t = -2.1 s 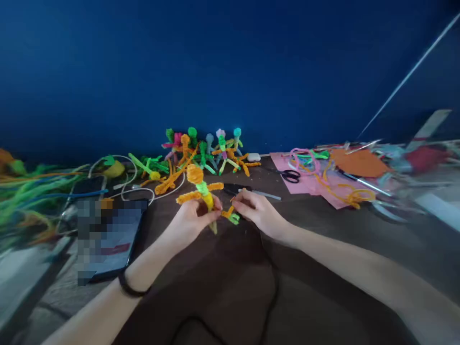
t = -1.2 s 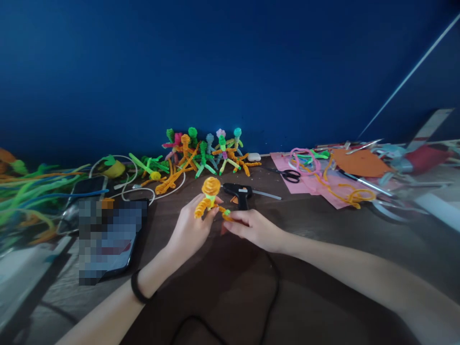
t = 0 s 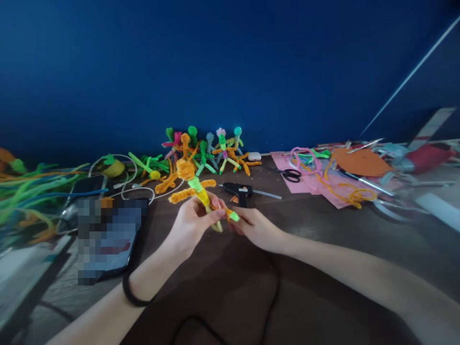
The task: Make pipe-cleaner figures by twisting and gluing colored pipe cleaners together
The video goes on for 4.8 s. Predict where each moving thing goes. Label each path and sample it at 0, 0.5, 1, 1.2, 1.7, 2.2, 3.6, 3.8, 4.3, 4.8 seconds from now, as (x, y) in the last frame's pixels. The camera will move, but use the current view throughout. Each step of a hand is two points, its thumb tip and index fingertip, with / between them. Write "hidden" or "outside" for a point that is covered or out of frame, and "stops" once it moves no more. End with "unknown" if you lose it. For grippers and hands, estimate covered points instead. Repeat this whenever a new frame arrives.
orange, yellow and green pipe-cleaner figure: (200, 192) (201, 193) (202, 191) (199, 190) (207, 198) (207, 196) (211, 198) (211, 196) (201, 193) (207, 194)
left hand: (227, 209)/(216, 209) (218, 205)/(215, 204) (228, 210)/(218, 204) (226, 209)/(215, 206) (222, 212)/(221, 213) (227, 216)/(221, 213) (221, 212)/(218, 210) (226, 217)/(220, 212) (229, 214)/(216, 205) (222, 207)/(217, 208)
right hand: (227, 215)/(232, 231) (231, 214)/(237, 228) (228, 210)/(236, 225) (227, 215)/(228, 233) (224, 230)/(226, 241) (232, 209)/(235, 216) (229, 217)/(229, 230) (231, 208)/(233, 214) (225, 215)/(236, 232) (223, 233)/(227, 240)

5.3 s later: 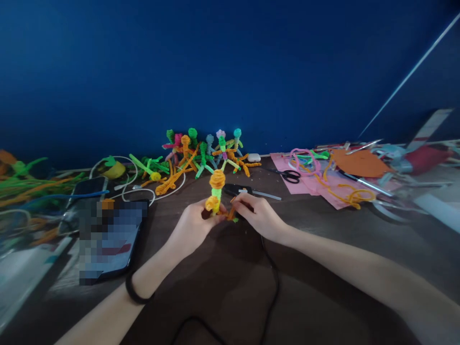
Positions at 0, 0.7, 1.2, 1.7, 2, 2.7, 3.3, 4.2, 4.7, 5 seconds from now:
orange, yellow and green pipe-cleaner figure: (216, 197) (212, 196) (213, 199) (208, 197) (201, 194) (204, 199) (205, 199) (203, 195) (211, 199) (219, 202)
left hand: (225, 215)/(225, 215) (226, 215)/(226, 215) (224, 214)/(226, 216) (230, 216)/(225, 215) (225, 206)/(219, 205) (224, 207)/(221, 207) (226, 209)/(224, 209) (226, 209)/(220, 207) (228, 217)/(227, 214) (228, 223)/(227, 226)
right hand: (234, 205)/(234, 211) (228, 226)/(230, 226) (230, 229)/(224, 229) (232, 208)/(229, 208) (229, 212)/(229, 201) (232, 216)/(231, 218) (233, 219)/(219, 206) (234, 211)/(228, 207) (232, 214)/(232, 215) (233, 218)/(234, 223)

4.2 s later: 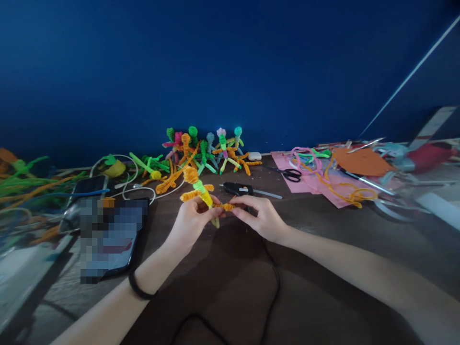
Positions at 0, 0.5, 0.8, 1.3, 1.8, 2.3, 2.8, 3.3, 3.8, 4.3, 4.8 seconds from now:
orange, yellow and green pipe-cleaner figure: (203, 194) (211, 197) (219, 201) (212, 196) (201, 193) (216, 199) (217, 202) (210, 198) (202, 191) (209, 192) (211, 194)
left hand: (226, 208)/(220, 205) (229, 215)/(228, 213) (228, 222)/(227, 225) (231, 216)/(228, 216) (225, 205)/(222, 206) (221, 213)/(223, 214) (228, 219)/(230, 218) (229, 214)/(226, 212) (226, 205)/(223, 201) (227, 208)/(225, 210) (226, 206)/(226, 205)
right hand: (234, 210)/(228, 206) (232, 213)/(232, 213) (233, 217)/(235, 222) (231, 206)/(235, 212) (228, 212)/(226, 227) (229, 221)/(233, 231) (234, 211)/(238, 219) (231, 210)/(233, 213) (229, 214)/(228, 214) (230, 212)/(233, 219) (231, 212)/(238, 217)

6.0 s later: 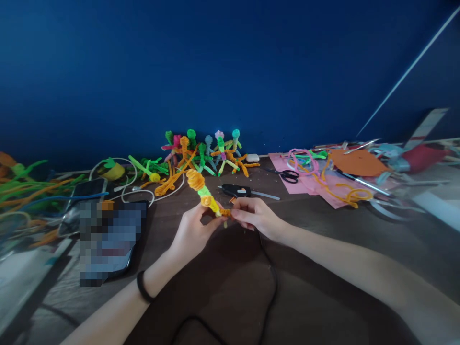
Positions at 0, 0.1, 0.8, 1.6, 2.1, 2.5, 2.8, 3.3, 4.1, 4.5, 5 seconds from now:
orange, yellow and green pipe-cleaner figure: (208, 198) (209, 198) (210, 197) (213, 197) (213, 198) (208, 200) (207, 199) (203, 192) (197, 192) (200, 189) (210, 195)
long orange pipe cleaner: (336, 197) (336, 197) (336, 197) (336, 197) (336, 197) (336, 197) (336, 197) (329, 187) (307, 182) (269, 202) (262, 213)
left hand: (225, 216)/(222, 212) (225, 217)/(222, 212) (230, 217)/(224, 215) (220, 211)/(224, 205) (216, 207)/(222, 208) (212, 212)/(215, 215) (211, 210)/(214, 211) (209, 211)/(215, 197) (211, 203)/(210, 204) (210, 198)/(210, 207) (221, 211)/(223, 204)
right hand: (230, 213)/(237, 219) (229, 213)/(236, 220) (231, 223)/(238, 229) (230, 220)/(234, 223) (226, 222)/(233, 223) (224, 224)/(233, 224) (223, 228)/(233, 227) (330, 155)/(334, 146) (296, 131)/(276, 132) (227, 190)/(218, 195) (219, 196)/(224, 200)

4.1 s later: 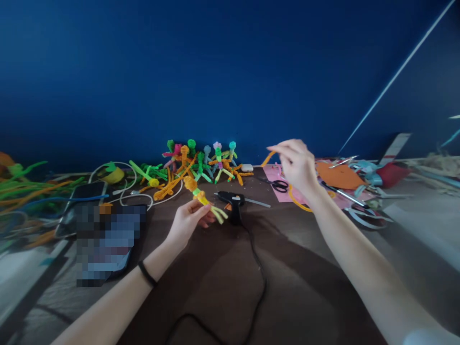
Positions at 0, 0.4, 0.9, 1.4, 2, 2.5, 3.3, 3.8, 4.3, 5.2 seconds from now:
orange, yellow and green pipe-cleaner figure: (201, 197) (203, 195) (212, 200) (209, 199) (210, 197) (204, 198) (206, 199) (203, 200) (200, 197) (209, 203)
long orange pipe cleaner: (291, 192) (260, 208) (254, 218) (253, 218) (249, 223) (246, 227) (248, 238) (250, 237) (247, 242) (252, 220)
left hand: (212, 207)/(211, 208) (212, 202)/(211, 210) (221, 213)/(222, 208) (218, 210)/(218, 211) (218, 209)/(219, 215) (217, 207)/(215, 207) (217, 208)/(219, 206) (215, 209)/(218, 205) (213, 206)/(213, 203) (220, 215)/(220, 215)
right hand: (282, 152)/(266, 151) (227, 196)/(219, 200) (220, 201)/(223, 205) (220, 201)/(225, 205) (220, 201)/(221, 203) (218, 203)/(220, 207) (215, 209)/(222, 216) (216, 216)/(219, 219) (213, 215)/(205, 226) (228, 196)/(227, 206)

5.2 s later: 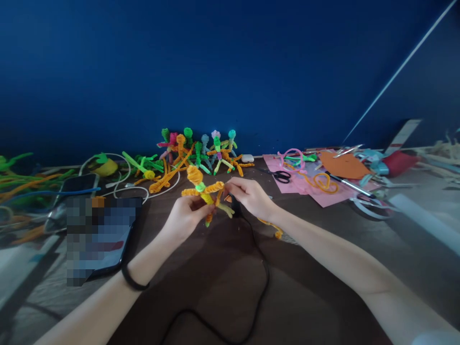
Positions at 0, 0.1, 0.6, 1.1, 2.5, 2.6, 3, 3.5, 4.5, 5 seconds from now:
orange, yellow and green pipe-cleaner figure: (205, 194) (204, 193) (197, 189) (195, 189) (203, 195) (203, 194) (193, 186) (198, 192) (193, 188) (192, 187)
long orange pipe cleaner: (253, 211) (252, 210) (256, 229) (264, 236) (255, 232) (255, 225) (255, 238) (249, 222) (248, 247) (243, 225)
left hand: (217, 206)/(217, 206) (218, 205)/(216, 203) (214, 200)/(212, 195) (202, 198)/(205, 197) (205, 203)/(208, 205) (208, 203)/(211, 204) (210, 197)/(207, 193) (206, 200)/(208, 200) (204, 197)/(205, 198) (200, 196)/(203, 194)
right hand: (226, 185)/(225, 197) (226, 184)/(226, 197) (215, 206)/(217, 218) (213, 212)/(220, 220) (216, 204)/(220, 214) (221, 193)/(224, 204) (211, 211)/(211, 222) (214, 207)/(220, 218) (207, 224)/(214, 235) (218, 201)/(217, 212)

